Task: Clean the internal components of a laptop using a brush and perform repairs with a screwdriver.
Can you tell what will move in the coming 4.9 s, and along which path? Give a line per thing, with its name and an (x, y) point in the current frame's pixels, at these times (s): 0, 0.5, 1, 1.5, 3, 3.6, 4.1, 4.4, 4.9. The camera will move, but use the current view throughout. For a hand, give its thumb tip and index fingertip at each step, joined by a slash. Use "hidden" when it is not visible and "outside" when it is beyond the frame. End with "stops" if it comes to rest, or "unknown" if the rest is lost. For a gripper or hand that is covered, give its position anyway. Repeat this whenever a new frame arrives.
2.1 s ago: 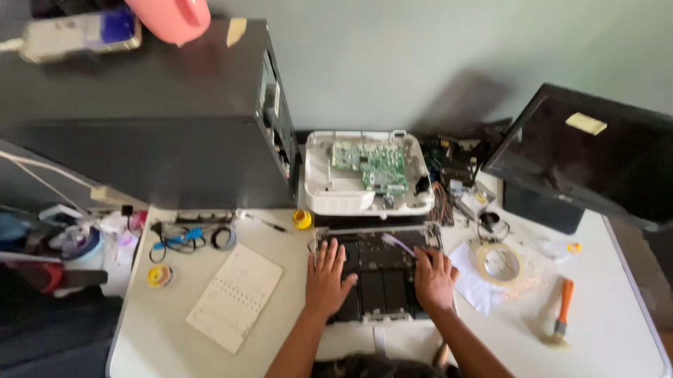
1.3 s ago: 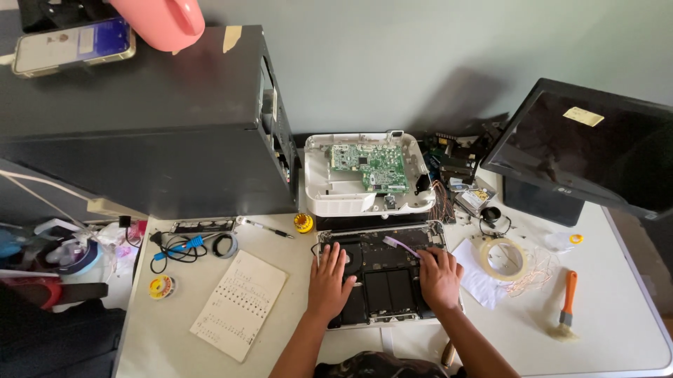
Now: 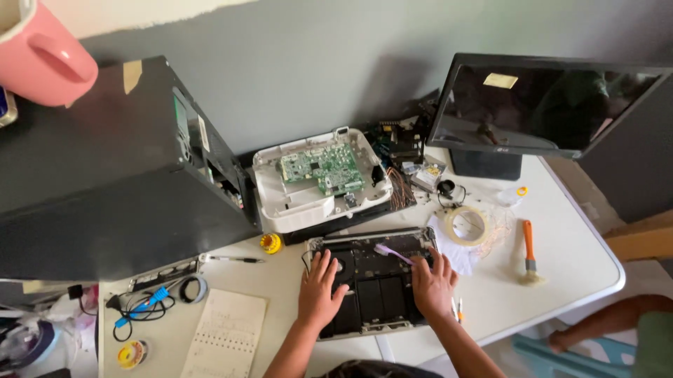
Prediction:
purple toothbrush: (397, 255) (446, 252) (450, 289) (463, 240) (449, 234) (452, 224) (445, 226) (415, 245) (419, 238)
opened laptop with exposed internals: (376, 283) (376, 283) (376, 283) (392, 280) (397, 275) (407, 267) stops
small orange-handled screwdriver: (450, 335) (450, 335) (476, 309) (479, 276) hidden hidden hidden (489, 261) (489, 261)
left hand: (345, 285)/(336, 259) (356, 283)/(346, 259) (364, 275)/(355, 252) (367, 273)/(357, 255) (353, 268)/(344, 252) (362, 261)/(351, 248) stops
right hand: (414, 267)/(412, 260) (468, 269)/(457, 267) (462, 321)/(465, 281) (472, 263)/(472, 249) (455, 252)/(457, 240) (460, 240)/(461, 229) (465, 241)/(460, 224) (443, 261)/(433, 250) (443, 251)/(430, 241)

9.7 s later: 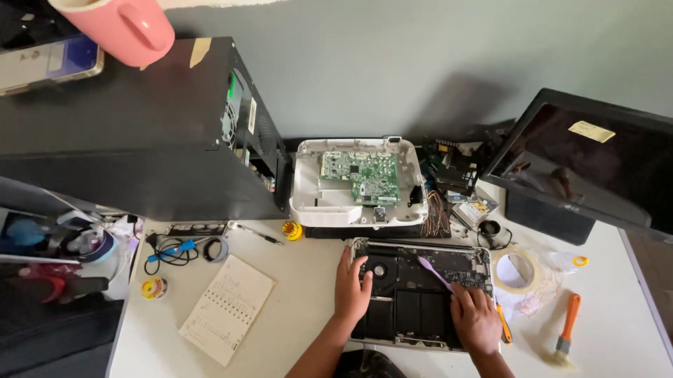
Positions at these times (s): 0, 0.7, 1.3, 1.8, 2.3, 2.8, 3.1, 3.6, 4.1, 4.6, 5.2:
purple toothbrush: (437, 275) (446, 280) (442, 283) (441, 280) (441, 278) (457, 273) (474, 277) (430, 275) (485, 268) (425, 270) (388, 260)
left hand: (368, 272)/(366, 259) (369, 268)/(366, 256) (367, 272)/(365, 259) (367, 271)/(366, 258) (368, 271)/(366, 257) (369, 271)/(367, 257) (368, 271)/(366, 257) (370, 270)/(367, 257) (371, 271)/(367, 257) (372, 272)/(368, 257) (371, 272)/(353, 248)
right hand: (455, 295)/(454, 283) (452, 293)/(459, 287) (447, 297)/(457, 294) (449, 294)/(455, 290) (448, 293)/(456, 289) (473, 301)/(467, 283) (485, 299)/(479, 276) (457, 302)/(438, 276) (505, 303)/(494, 268) (446, 291)/(432, 270) (413, 279)/(396, 260)

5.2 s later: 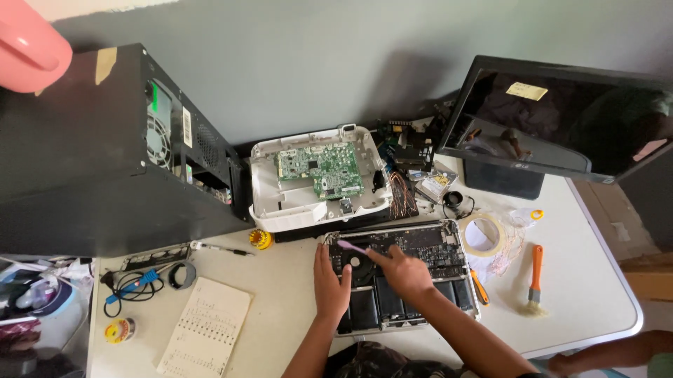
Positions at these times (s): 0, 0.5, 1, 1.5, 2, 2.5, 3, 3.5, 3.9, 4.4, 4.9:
purple toothbrush: (361, 250) (383, 258) (448, 271) (451, 270) (460, 265) (471, 273) (456, 280) (462, 271) (478, 254) (484, 255) (479, 248)
opened laptop with exposed internals: (399, 277) (399, 277) (399, 277) (399, 277) (399, 277) (399, 277) (399, 277) (399, 277) (399, 277) (420, 269) (422, 267)
left hand: (346, 265)/(325, 245) (347, 264)/(324, 244) (345, 266)/(324, 245) (345, 266)/(324, 245) (345, 266)/(323, 245) (345, 266)/(323, 245) (344, 266)/(324, 245) (346, 264)/(325, 244) (368, 264)/(345, 246) stops
right hand: (388, 264)/(368, 249) (407, 279)/(393, 259) (469, 293)/(461, 275) (469, 294)/(461, 275) (478, 293)/(473, 274) (486, 303)/(482, 283) (476, 310)/(469, 288) (465, 294)/(471, 273) (488, 280)/(488, 257) (490, 281)/(490, 259) (486, 278)/(491, 251)

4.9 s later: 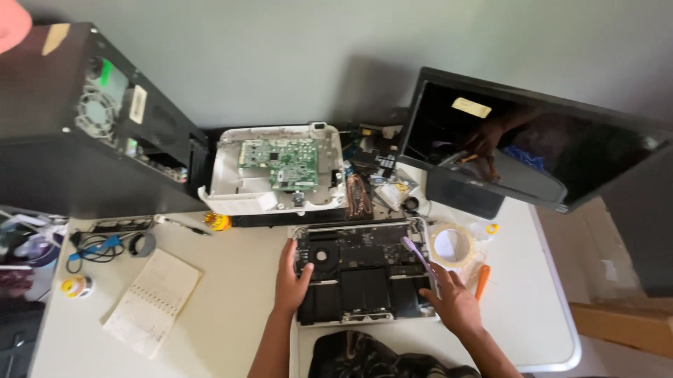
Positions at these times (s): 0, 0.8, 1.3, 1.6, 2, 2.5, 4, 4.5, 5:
purple toothbrush: (422, 260) (378, 255) (358, 267) (366, 259) (352, 260) (383, 250) (318, 251) (315, 275) (344, 287)
left hand: (308, 264)/(294, 241) (307, 265)/(293, 241) (306, 264)/(293, 241) (307, 265)/(293, 241) (307, 265)/(292, 241) (309, 267)/(291, 240) (314, 285)/(285, 250) stops
right hand: (422, 292)/(433, 266) (393, 277)/(384, 257) (380, 287)/(369, 269) (387, 281)/(374, 260) (370, 281)/(363, 262) (394, 271)/(388, 256) (339, 271)/(324, 254) (333, 283)/(322, 271) (364, 299)/(355, 289)

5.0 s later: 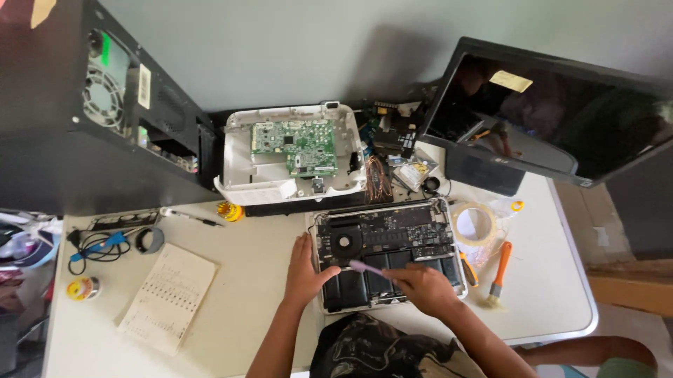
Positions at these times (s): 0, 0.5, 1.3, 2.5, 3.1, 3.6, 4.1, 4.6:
purple toothbrush: (373, 270) (395, 263) (417, 257) (434, 219) (349, 236) (349, 261) (423, 232) (417, 237)
left hand: (339, 267)/(307, 235) (343, 271)/(309, 237) (342, 268)/(308, 237) (342, 268)/(308, 236) (342, 271)/(309, 237) (342, 270)/(308, 236) (337, 264)/(305, 235) (313, 238)/(304, 228)
right hand: (395, 280)/(384, 271) (415, 278)/(404, 269) (439, 275)/(429, 262) (439, 241)/(437, 233) (367, 255)/(354, 245) (373, 276)/(360, 269) (434, 256)/(430, 240) (465, 271)/(464, 255)

